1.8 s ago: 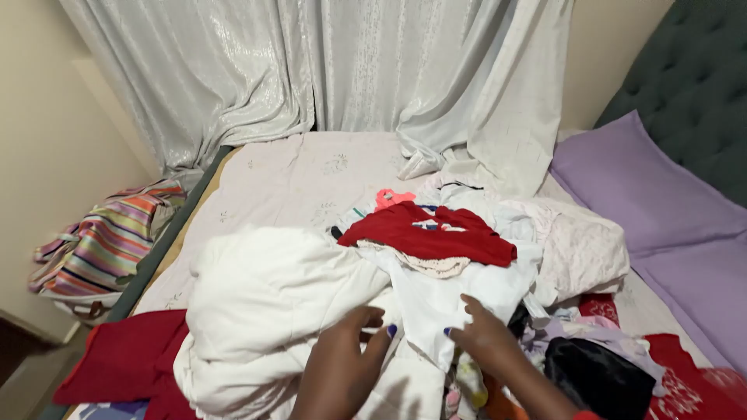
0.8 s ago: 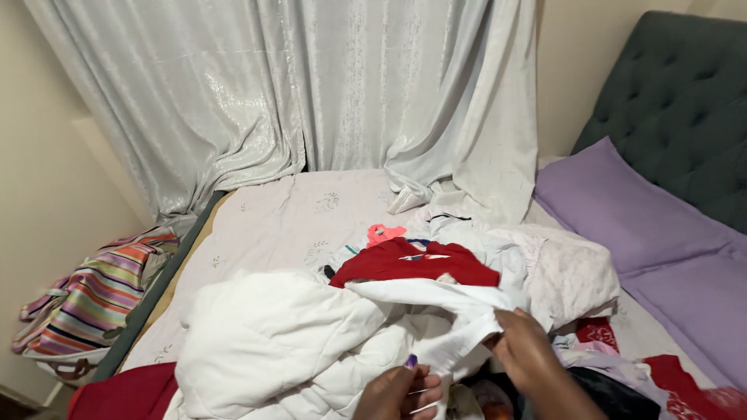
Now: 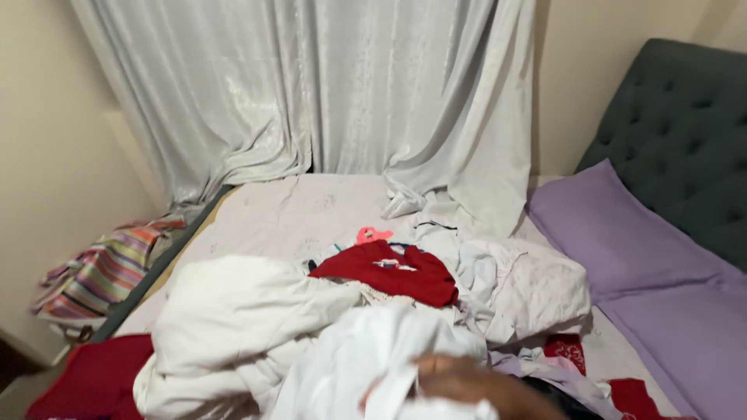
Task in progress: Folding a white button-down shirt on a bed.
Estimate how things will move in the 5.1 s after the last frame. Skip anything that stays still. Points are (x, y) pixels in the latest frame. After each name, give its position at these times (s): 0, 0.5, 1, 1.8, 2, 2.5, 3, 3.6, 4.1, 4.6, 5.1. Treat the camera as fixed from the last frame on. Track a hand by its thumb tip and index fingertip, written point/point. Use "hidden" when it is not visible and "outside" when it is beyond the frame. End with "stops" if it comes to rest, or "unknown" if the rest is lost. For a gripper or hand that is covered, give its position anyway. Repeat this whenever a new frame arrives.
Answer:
white button-down shirt: (373, 362) (370, 339) (323, 321) (359, 348) (345, 344) (338, 338) (364, 333) (359, 346) (359, 354) (359, 328) (360, 355)
right hand: (470, 378)/(446, 361) (441, 321)/(419, 324) (447, 291)/(443, 289) (372, 319)/(371, 307) (382, 344)/(395, 329) (428, 310)/(434, 310) (458, 272)/(467, 261) (416, 297)/(405, 285) (384, 320)/(378, 305) (423, 301)/(425, 305) (407, 322)/(397, 320)

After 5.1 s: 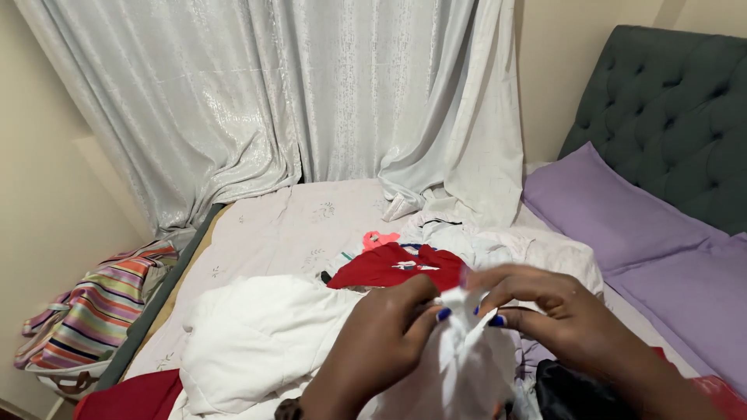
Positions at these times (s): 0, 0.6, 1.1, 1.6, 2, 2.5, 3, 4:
white button-down shirt: (461, 364) (443, 380) (451, 385) (449, 391) (452, 394) (453, 400) (456, 404) (459, 403)
left hand: (438, 312)/(429, 308) (430, 310)/(413, 309) (434, 315)/(433, 325) (428, 316)/(427, 332) (426, 316)/(433, 326) (433, 315)/(434, 324) (445, 338)/(440, 335) (440, 336)/(437, 328)
right hand: (500, 321)/(487, 320) (447, 328)/(447, 323) (452, 321)/(449, 315) (446, 327)/(447, 316) (445, 332)/(443, 321) (452, 328)/(449, 317) (453, 329)/(449, 331) (457, 331)/(453, 335)

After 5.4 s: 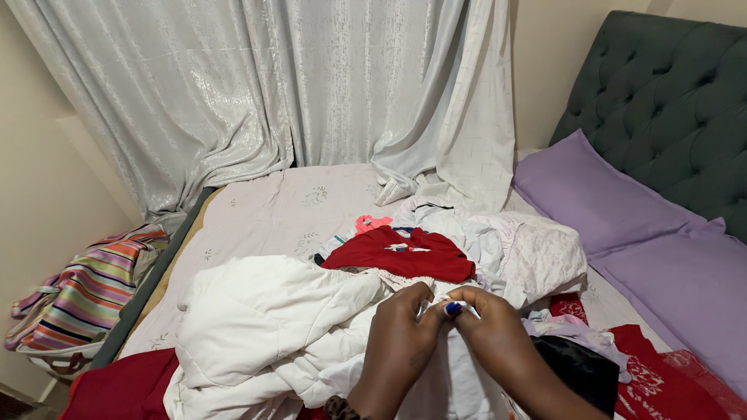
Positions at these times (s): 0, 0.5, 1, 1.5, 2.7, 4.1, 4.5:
white button-down shirt: (453, 376) (448, 373) (460, 373) (438, 358) (462, 360) (461, 363) (457, 364)
left hand: (447, 303)/(428, 306) (441, 302)/(436, 306) (450, 319)/(440, 320) (428, 298)/(416, 297) (427, 341)/(423, 330) (449, 315)/(448, 313) (442, 311)/(438, 307)
right hand: (449, 312)/(441, 311) (455, 314)/(447, 308) (457, 311)/(452, 314) (460, 302)/(462, 292) (477, 293)/(465, 290) (461, 308)/(457, 310) (459, 310)/(458, 314)

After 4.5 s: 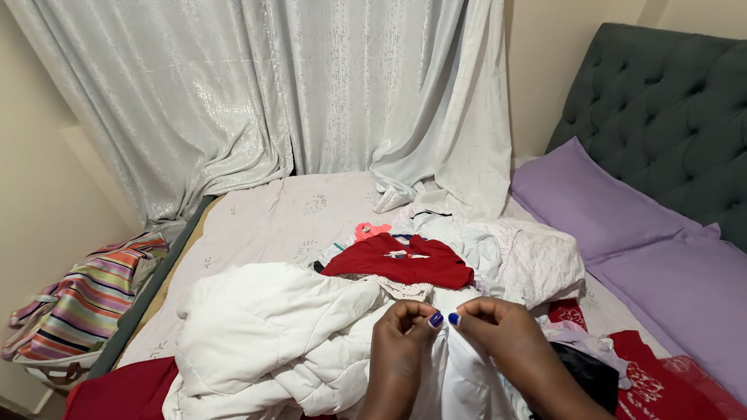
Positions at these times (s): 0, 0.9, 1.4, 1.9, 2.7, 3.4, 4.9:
white button-down shirt: (455, 373) (450, 378) (449, 381) (457, 386) (450, 384) (467, 368) (474, 339)
left hand: (439, 319)/(435, 315) (428, 316)/(416, 313) (437, 319)/(420, 313) (435, 320)/(422, 318) (427, 324)/(416, 315) (437, 349)/(438, 333) (394, 324)/(397, 311)
right hand: (456, 318)/(455, 322) (456, 324)/(444, 322) (454, 325)/(444, 325) (450, 331)/(453, 327) (447, 326)/(444, 334) (469, 304)/(456, 308) (533, 279)/(518, 278)

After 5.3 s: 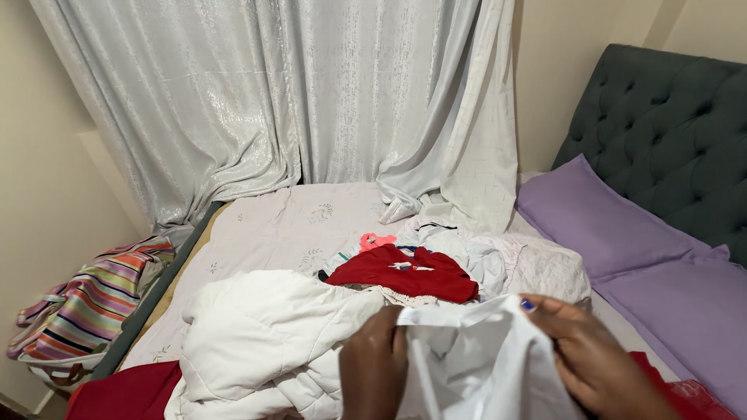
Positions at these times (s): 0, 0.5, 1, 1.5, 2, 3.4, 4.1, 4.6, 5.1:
white button-down shirt: (476, 362) (458, 385) (459, 396) (463, 403) (466, 402) outside (432, 418) outside outside
left hand: (396, 325)/(396, 308) (447, 348)/(448, 351) (443, 338)/(442, 350) (450, 345)/(443, 358) (441, 345)/(438, 362) (438, 351)/(434, 366) (436, 332)/(437, 342) (421, 366)/(423, 365) (454, 418)/(452, 418)
right hand: (535, 303)/(516, 305) (473, 342)/(462, 343) (463, 357)/(453, 355) (469, 353)/(456, 352) (475, 346)/(462, 351) (450, 365)/(465, 359) (440, 372)/(441, 368) (448, 411)/(446, 398) outside

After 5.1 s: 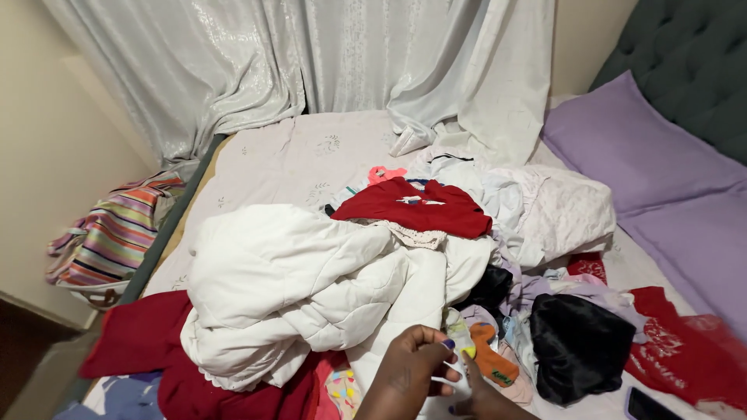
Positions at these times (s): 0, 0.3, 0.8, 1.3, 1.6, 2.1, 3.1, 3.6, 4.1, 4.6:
white button-down shirt: (444, 397) (449, 368) (413, 236) (458, 290) (422, 293) (441, 302) (473, 297) (458, 310) (460, 316) (457, 325)
left hand: (448, 346)/(445, 346) (446, 353)/(445, 353) (454, 326)/(438, 263) (427, 252)/(441, 244) (418, 255)/(429, 253) (396, 273)/(386, 268) (436, 289)/(438, 288) (442, 275)/(442, 285) (440, 280)/(438, 288) (435, 280)/(428, 293)
right hand: (455, 410)/(459, 382) (441, 334)/(444, 317) (466, 235)/(460, 206) (471, 266)/(458, 255) (459, 296)/(451, 292) (471, 272)/(474, 287) (493, 260)/(489, 262) (464, 270)/(460, 274) (455, 271)/(458, 279) (457, 285)/(452, 282)

